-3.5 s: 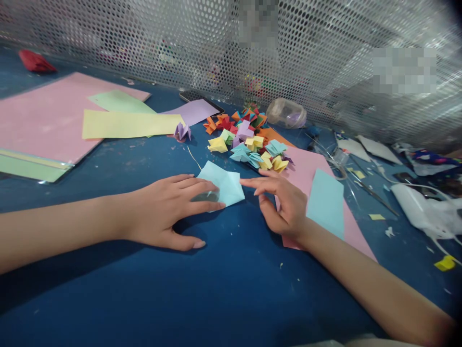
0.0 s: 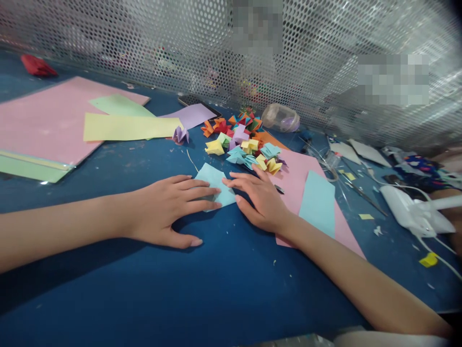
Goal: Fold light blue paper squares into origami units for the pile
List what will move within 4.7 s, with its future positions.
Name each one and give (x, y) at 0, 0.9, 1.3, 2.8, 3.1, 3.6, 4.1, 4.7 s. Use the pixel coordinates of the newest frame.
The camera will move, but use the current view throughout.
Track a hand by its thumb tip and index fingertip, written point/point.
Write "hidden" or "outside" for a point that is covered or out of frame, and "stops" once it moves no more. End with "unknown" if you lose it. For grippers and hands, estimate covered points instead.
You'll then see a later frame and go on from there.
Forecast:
left hand: (199, 242)/(221, 209) (199, 243)/(220, 209) (199, 242)/(220, 209) (199, 240)/(224, 211) (193, 251)/(224, 216) (191, 250)/(223, 217) (191, 243)/(217, 221) (188, 240)/(213, 220)
right hand: (239, 198)/(226, 187) (248, 194)/(232, 197) (252, 195)/(240, 203) (237, 207)/(231, 205) (245, 212)/(237, 218) (238, 190)/(243, 175) (237, 185)/(241, 173) (241, 205)/(234, 209)

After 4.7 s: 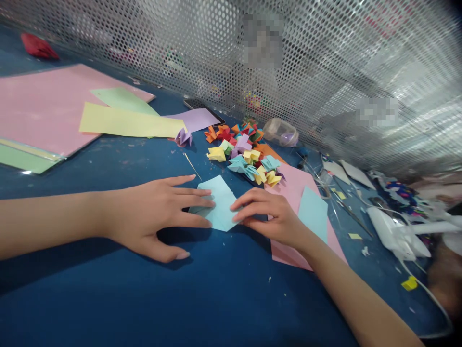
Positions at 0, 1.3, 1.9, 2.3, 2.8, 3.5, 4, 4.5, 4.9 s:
light blue origami paper square: (218, 203) (224, 215) (223, 215) (223, 214) (229, 216) stops
left hand: (183, 251)/(212, 230) (181, 257)/(213, 242) (182, 258)/(217, 244) (184, 286)/(218, 243) (182, 286)/(218, 244) (202, 299)/(236, 238) (226, 299)/(238, 237) (224, 269)/(239, 238) (206, 229)/(221, 221)
right hand: (242, 216)/(234, 220) (229, 221)/(236, 225) (229, 220)/(236, 224) (227, 221)/(239, 217) (240, 229)/(259, 217) (257, 205)/(245, 204) (248, 210)/(243, 201) (256, 202)/(248, 195) (243, 237)/(242, 223)

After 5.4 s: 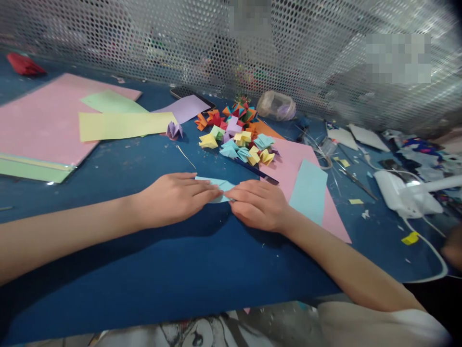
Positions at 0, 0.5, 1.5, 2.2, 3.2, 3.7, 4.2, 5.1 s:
light blue origami paper square: (217, 190) (212, 180) (207, 179) (206, 179) (206, 175) (206, 175) (209, 177) (210, 176)
left hand: (206, 201)/(220, 195) (192, 175)/(209, 184) (196, 194)/(202, 187) (194, 192)/(200, 190) (194, 205)/(205, 197) (196, 205)/(205, 196) (192, 206)/(205, 199) (190, 213)/(206, 201)
right hand: (232, 206)/(233, 208) (232, 196)/(226, 197) (214, 187)/(217, 187) (207, 183)/(214, 185) (210, 181)/(216, 179) (210, 179)/(217, 181) (212, 181)/(219, 182) (217, 186)/(225, 178)

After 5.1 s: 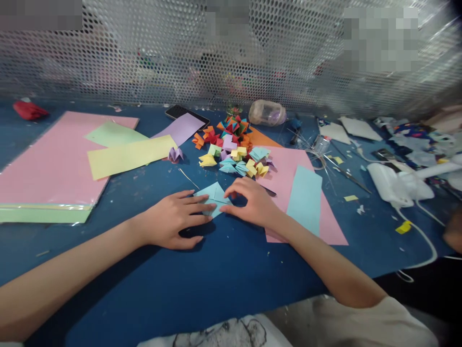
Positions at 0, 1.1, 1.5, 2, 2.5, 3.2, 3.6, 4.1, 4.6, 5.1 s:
light blue origami paper square: (213, 200) (208, 211) (212, 204) (212, 197) (208, 201) (206, 198) stops
left hand: (200, 237)/(213, 223) (206, 201)/(212, 207) (212, 212)/(216, 192) (204, 194)/(208, 185) (206, 203)/(205, 177) (198, 229)/(209, 225) (201, 229)/(211, 224) (201, 228)/(210, 220) (201, 227)/(209, 220) (201, 228)/(215, 221)
right hand: (220, 209)/(226, 199) (223, 205)/(224, 209) (226, 196)/(225, 202) (227, 204)/(223, 199) (216, 217)/(212, 202) (216, 216)/(218, 217) (214, 211)/(217, 213) (214, 210)/(219, 213) (213, 211)/(218, 211) (219, 214)/(219, 209)

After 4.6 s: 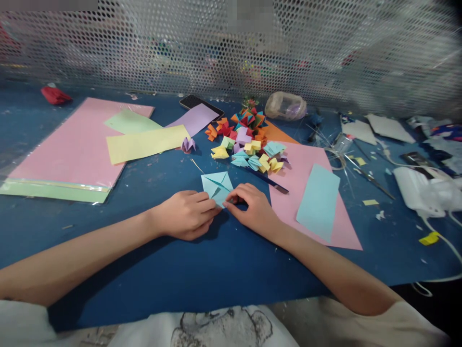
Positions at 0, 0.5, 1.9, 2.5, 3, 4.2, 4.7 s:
light blue origami paper square: (217, 188) (218, 188) (214, 186) (219, 185) (223, 181) stops
left hand: (212, 218)/(220, 212) (212, 219)/(226, 213) (211, 212)/(219, 206) (213, 213)/(224, 202) (216, 209)/(219, 186) (213, 213)/(226, 204) (215, 213)/(224, 204)
right hand: (224, 203)/(229, 204) (230, 207)/(231, 202) (224, 197)/(224, 194) (238, 188)/(222, 182) (234, 200)/(230, 200) stops

